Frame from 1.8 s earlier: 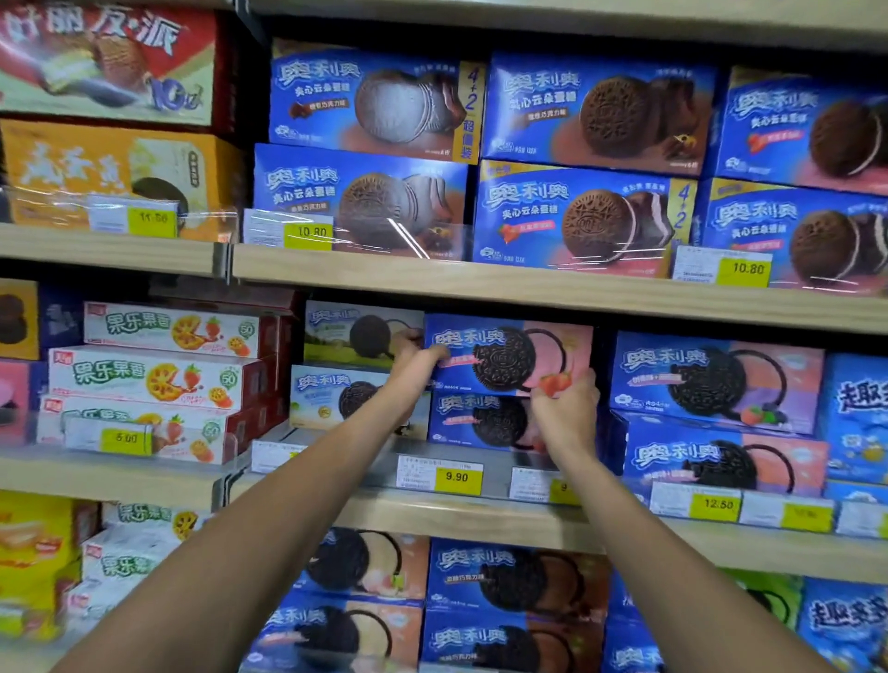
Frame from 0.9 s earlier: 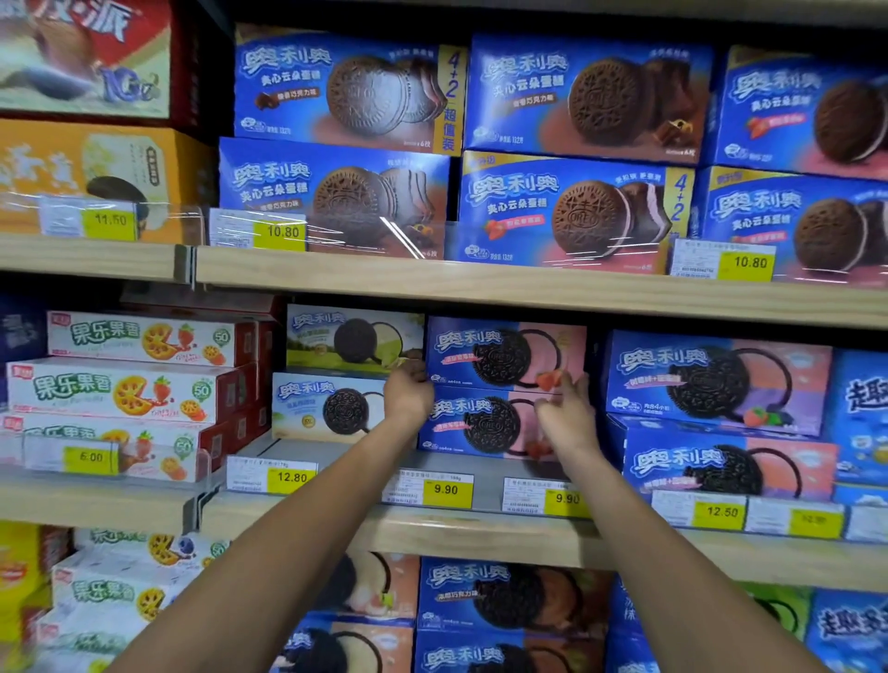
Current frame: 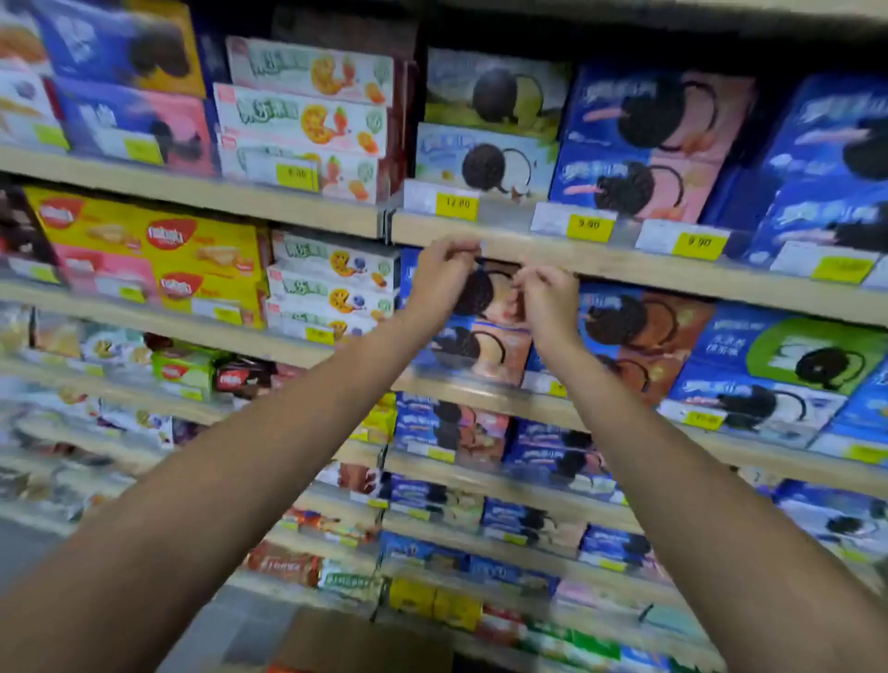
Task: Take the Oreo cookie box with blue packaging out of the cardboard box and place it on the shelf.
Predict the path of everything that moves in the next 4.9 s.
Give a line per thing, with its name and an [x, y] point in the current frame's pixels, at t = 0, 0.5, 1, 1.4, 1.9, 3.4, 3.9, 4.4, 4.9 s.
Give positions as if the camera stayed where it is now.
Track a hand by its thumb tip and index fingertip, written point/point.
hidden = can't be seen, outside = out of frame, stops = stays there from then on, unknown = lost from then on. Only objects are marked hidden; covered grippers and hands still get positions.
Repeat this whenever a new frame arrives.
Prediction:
green meadow-print Oreo box: hidden outside outside outside outside [450, 495] [481, 260] [515, 129] [503, 99]
left hand: [464, 266]/[478, 252] [391, 621]/[384, 623] outside outside outside [448, 458]/[427, 444] [427, 241]/[433, 251] [454, 133]/[454, 148] [496, 151]/[504, 52]
right hand: [524, 286]/[514, 289] [435, 603]/[426, 618] outside outside outside [462, 432]/[474, 380] [550, 275]/[583, 260] [587, 159]/[612, 138] [559, 107]/[586, 80]

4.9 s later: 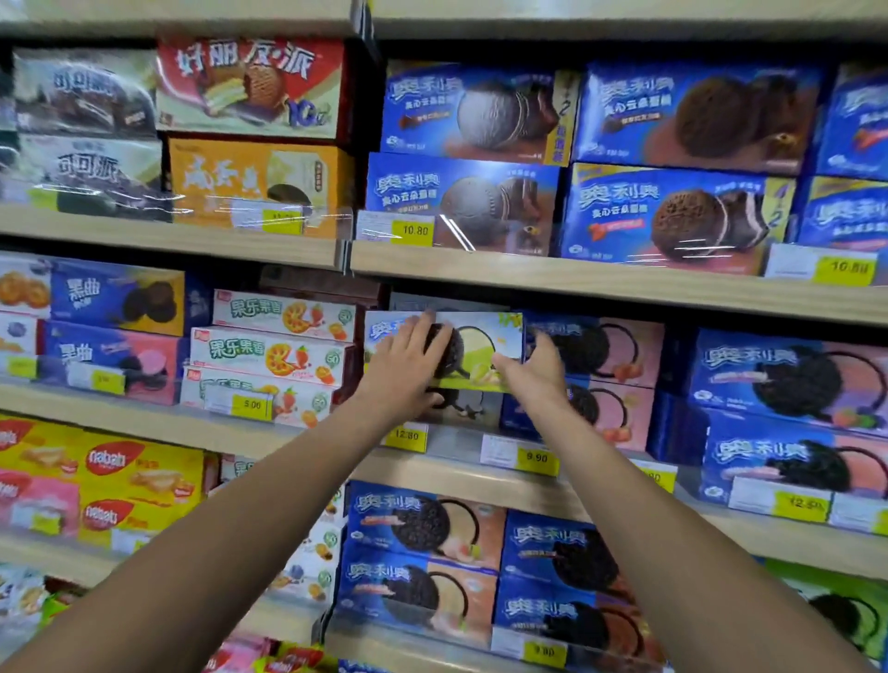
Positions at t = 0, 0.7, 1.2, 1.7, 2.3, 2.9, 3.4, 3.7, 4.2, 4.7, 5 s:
green meadow-print Oreo box: [444, 350] [438, 338] [443, 333] stops
left hand: [441, 391]/[442, 316] [416, 401]/[443, 333] [428, 377]/[447, 321] [433, 355]/[452, 309] [451, 374]/[460, 353] [354, 615]/[366, 604] outside outside outside outside outside
right hand: [493, 357]/[515, 334] [504, 352]/[520, 339] [530, 379]/[549, 354] [527, 376]/[549, 351] [533, 374]/[534, 352] [428, 561]/[412, 573] outside outside outside outside outside

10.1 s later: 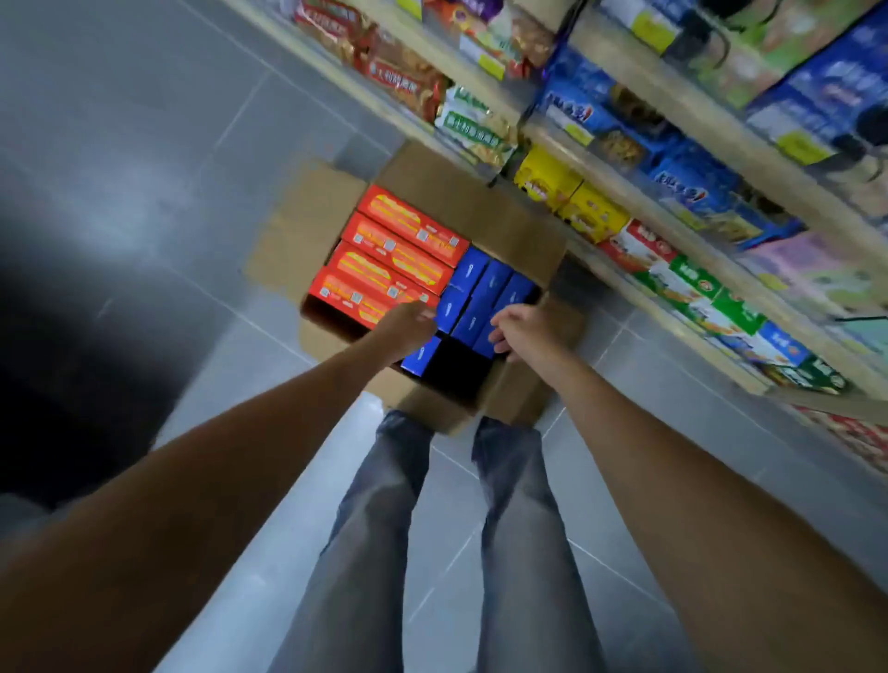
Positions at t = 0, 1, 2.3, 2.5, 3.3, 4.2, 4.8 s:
light blue coconut Oreo box: [420, 355] [433, 356] outside hidden hidden hidden hidden
left hand: [432, 324]/[433, 321] [414, 384]/[431, 369] outside unknown
right hand: [500, 318]/[491, 326] [435, 362]/[453, 365] outside unknown

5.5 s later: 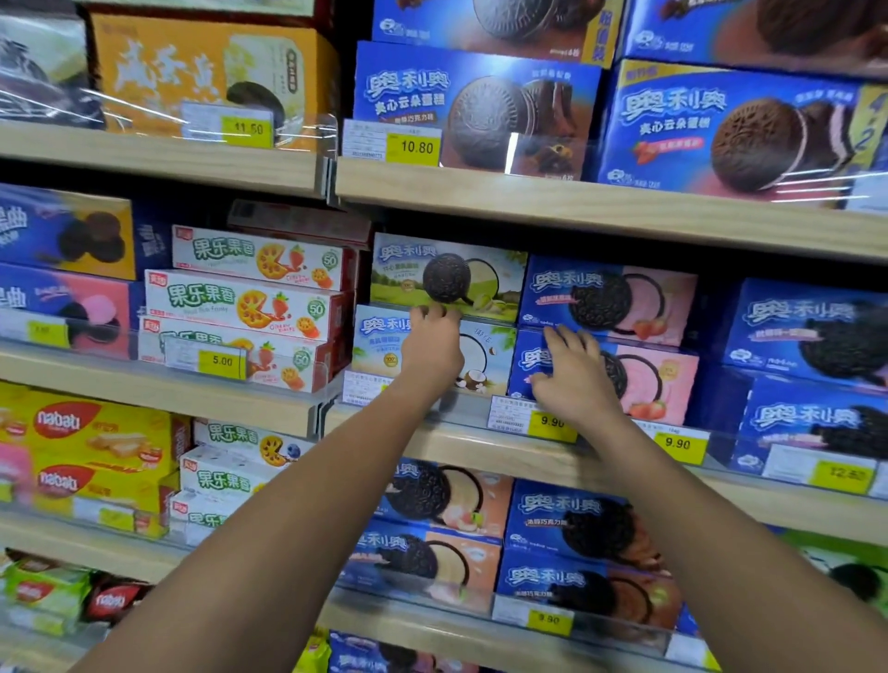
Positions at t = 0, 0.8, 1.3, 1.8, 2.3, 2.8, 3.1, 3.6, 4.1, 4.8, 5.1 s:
blue Oreo box with milk splash: outside outside outside outside outside outside outside outside outside [439, 621] [449, 395]
left hand: [444, 339]/[451, 310] [393, 416]/[404, 398] outside outside outside outside outside outside outside [382, 533]/[373, 521] [351, 350]/[360, 372]
right hand: [540, 374]/[549, 323] [471, 418]/[461, 395] outside outside outside outside outside outside outside [460, 546]/[486, 517] [523, 401]/[553, 385]

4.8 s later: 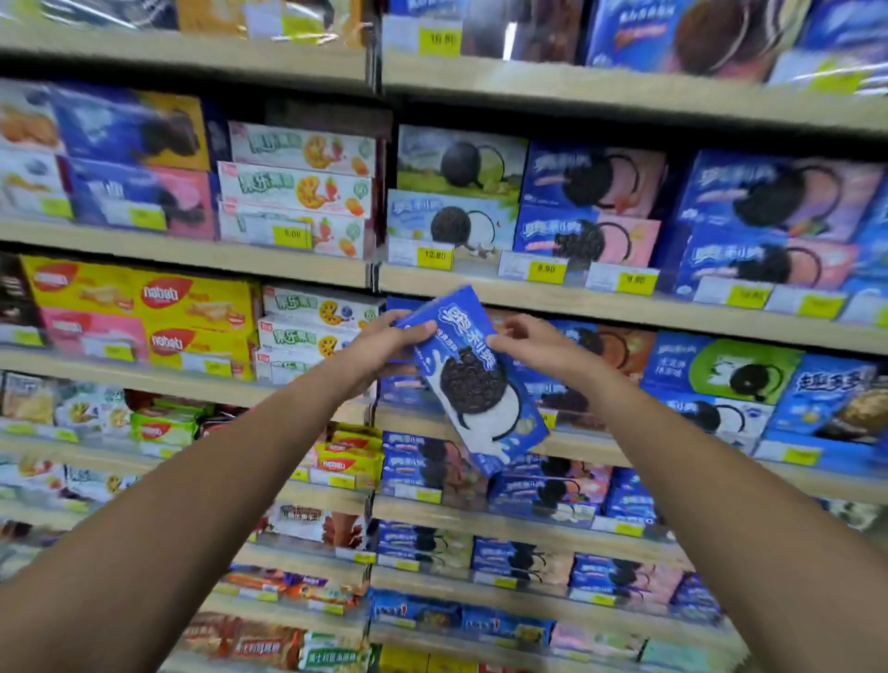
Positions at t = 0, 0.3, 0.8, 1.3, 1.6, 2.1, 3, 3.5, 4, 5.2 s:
blue Oreo box with milk splash: [472, 379] [476, 233] [487, 167] [472, 155] [469, 167] [463, 167] hidden hidden hidden hidden
left hand: [435, 324]/[427, 322] [411, 200]/[419, 214] [425, 169]/[413, 174] [413, 184]/[404, 171] [408, 202]/[406, 181] [408, 212]/[404, 184] [420, 447]/[424, 454] outside outside outside
right hand: [484, 336]/[499, 329] [525, 237]/[546, 232] [541, 182]/[557, 183] [527, 170]/[528, 167] [529, 187]/[528, 171] [525, 198]/[527, 182] [454, 439]/[450, 443] outside outside outside

